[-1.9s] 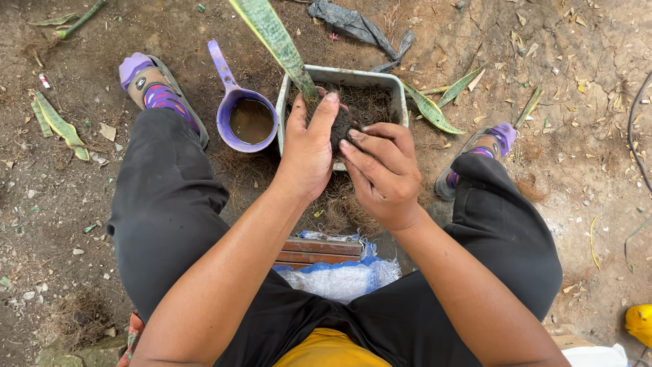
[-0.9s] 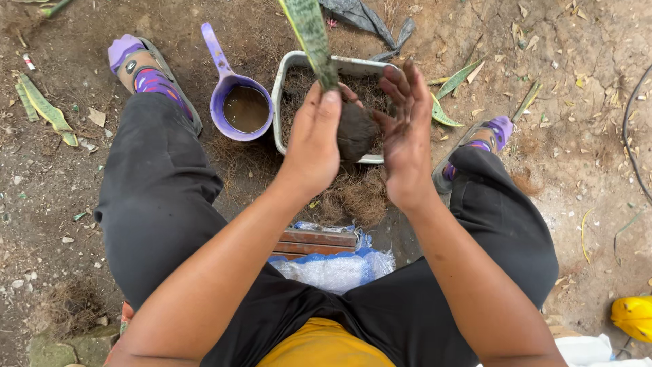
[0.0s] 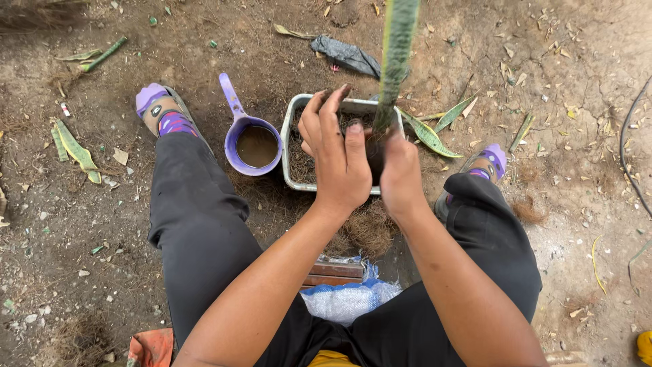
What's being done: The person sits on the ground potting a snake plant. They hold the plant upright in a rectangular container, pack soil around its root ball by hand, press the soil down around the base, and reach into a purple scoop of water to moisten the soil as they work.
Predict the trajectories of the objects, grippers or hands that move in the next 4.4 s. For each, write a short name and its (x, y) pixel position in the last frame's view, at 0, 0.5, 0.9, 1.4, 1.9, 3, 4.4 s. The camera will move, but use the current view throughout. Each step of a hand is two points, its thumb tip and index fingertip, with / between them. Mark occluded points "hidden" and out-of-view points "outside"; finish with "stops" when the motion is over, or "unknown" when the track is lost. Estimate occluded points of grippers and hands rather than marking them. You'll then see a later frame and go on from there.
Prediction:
snake plant leaf with soil ball: (381, 124) (395, 134) (422, 136) (441, 129) (437, 132) (417, 124) (441, 134)
left hand: (358, 126)/(344, 92) (358, 141)/(332, 102) (357, 148)/(324, 103) (408, 173)/(378, 130) (413, 183)/(367, 123) (403, 174)/(346, 106) (408, 187)/(364, 118)
right hand: (389, 129)/(362, 134) (414, 120)/(378, 135) (388, 141)/(403, 125) (410, 134)/(421, 122) (409, 146)/(419, 129) (411, 127)/(411, 116) (419, 126)/(422, 116)

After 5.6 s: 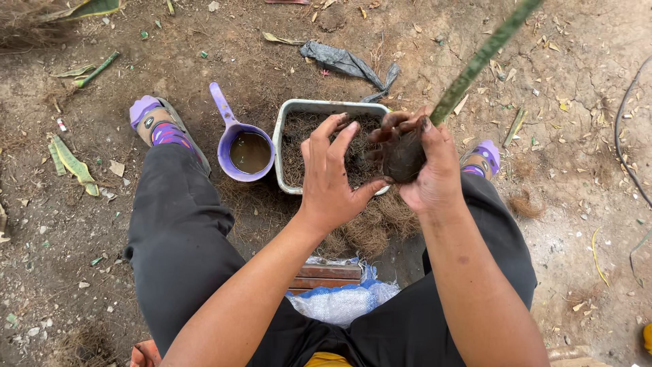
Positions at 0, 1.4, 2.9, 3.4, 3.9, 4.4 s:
snake plant leaf with soil ball: (428, 126) (390, 127) (338, 129) (343, 142) (355, 182) (355, 193)
left hand: (391, 185)/(352, 123) (387, 173)/(340, 111) (347, 124)/(356, 111) (356, 130)/(367, 96) (373, 167)/(379, 124) (381, 169)/(394, 132)
right hand: (428, 126)/(407, 128) (391, 139)/(385, 119) (407, 113)/(389, 92) (396, 119)/(371, 123) (391, 138)/(378, 142) (408, 131)/(376, 148)

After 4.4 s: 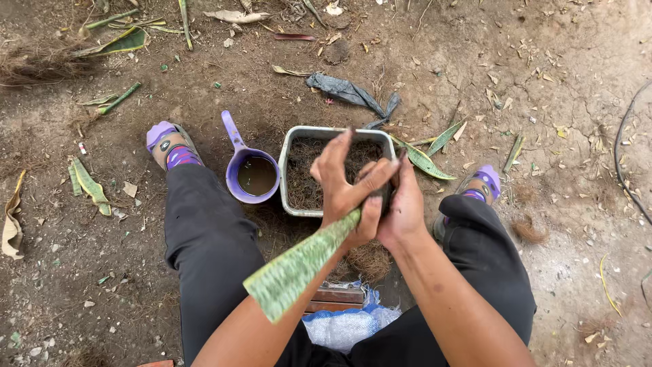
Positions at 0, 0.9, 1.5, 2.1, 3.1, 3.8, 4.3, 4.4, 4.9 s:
snake plant leaf with soil ball: (356, 217) (363, 223) (353, 212) (345, 204) (296, 161) (309, 156) (320, 150) stops
left hand: (379, 196)/(391, 161) (391, 207)/(403, 175) (385, 199)/(389, 161) (374, 190)/(367, 142) (315, 136)/(315, 139) (320, 137)/(333, 148) (331, 152)/(341, 145) (329, 153)/(339, 145) (328, 151)/(333, 137)
right hand: (406, 159)/(376, 175) (403, 162)/(380, 182) (388, 163)/(364, 174) (376, 156)/(358, 152) (323, 181)/(364, 141) (352, 174)/(379, 143) (350, 174)/(380, 140) (352, 173)/(380, 140) (364, 161)/(390, 133)

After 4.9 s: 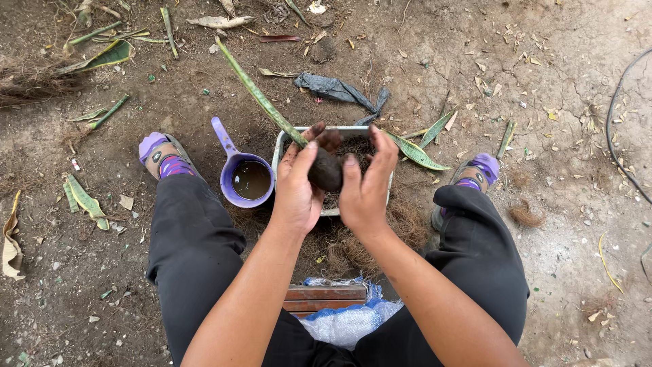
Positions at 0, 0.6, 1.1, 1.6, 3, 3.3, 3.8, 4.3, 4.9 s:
snake plant leaf with soil ball: (307, 146) (298, 156) (304, 153) (295, 159) (294, 155) (298, 156) (290, 155) (331, 168) (332, 165)
left hand: (316, 150)/(320, 136) (315, 152)/(317, 141) (315, 152)/(320, 133) (314, 144)/(326, 135) (315, 153)/(318, 132) (318, 155)/(320, 141) (308, 152)/(314, 141) (365, 173)/(355, 148) (349, 173)/(352, 143)
right hand: (351, 157)/(375, 128) (346, 164)/(373, 134) (346, 162)/(369, 132) (335, 172)/(358, 138) (331, 168)/(358, 134) (349, 152)/(374, 124) (332, 172)/(358, 137) (416, 149)/(369, 132) (389, 147)/(351, 154)

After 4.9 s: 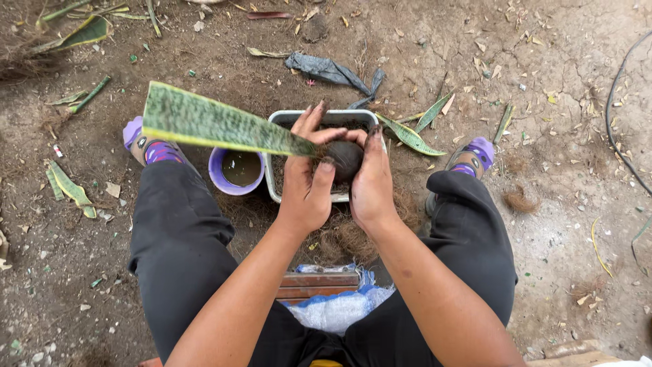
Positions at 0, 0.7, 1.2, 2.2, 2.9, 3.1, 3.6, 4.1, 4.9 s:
snake plant leaf with soil ball: (320, 152) (310, 188) (318, 191) (319, 171) (321, 194) (313, 187) (318, 182) (301, 159) (325, 153)
left hand: (336, 161)/(340, 128) (328, 169)/(345, 134) (338, 177)/(355, 143) (338, 167)/(335, 118) (337, 173)/(340, 126) (332, 177)/(322, 116) (332, 165)/(306, 108) (308, 144)/(290, 103) (329, 167)/(316, 117)
right hand: (380, 132)/(340, 140) (355, 140)/(325, 145) (349, 147)/(331, 159) (356, 150)/(341, 135) (352, 164)/(335, 151) (343, 153)/(319, 160) (349, 151)/(332, 158) (333, 156)/(330, 131) (346, 139)/(319, 141)

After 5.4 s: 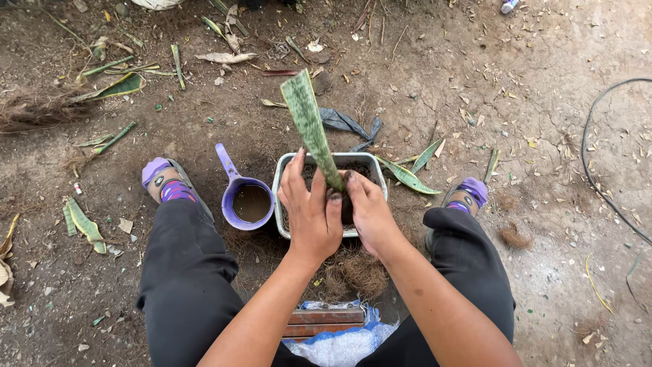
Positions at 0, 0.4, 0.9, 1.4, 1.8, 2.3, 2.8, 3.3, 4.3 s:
snake plant leaf with soil ball: (339, 187) (368, 172) (380, 163) (388, 167) (364, 156) (383, 166) (394, 171) (389, 174) (398, 216)
left hand: (339, 193)/(324, 156) (354, 203)/(328, 162) (359, 202)/(335, 163) (374, 207)/(331, 157) (358, 195)/(334, 157) (377, 218)/(345, 162) (374, 218)/(354, 178) (375, 230)/(337, 171) (389, 275)/(352, 216)
right hand: (352, 179)/(332, 181) (364, 166)/(350, 177) (377, 153)/(366, 165) (371, 170)/(379, 160) (371, 164)/(369, 151) (369, 177)/(372, 161) (378, 172)/(384, 164) (383, 179)/(376, 168) (381, 232)/(383, 211)

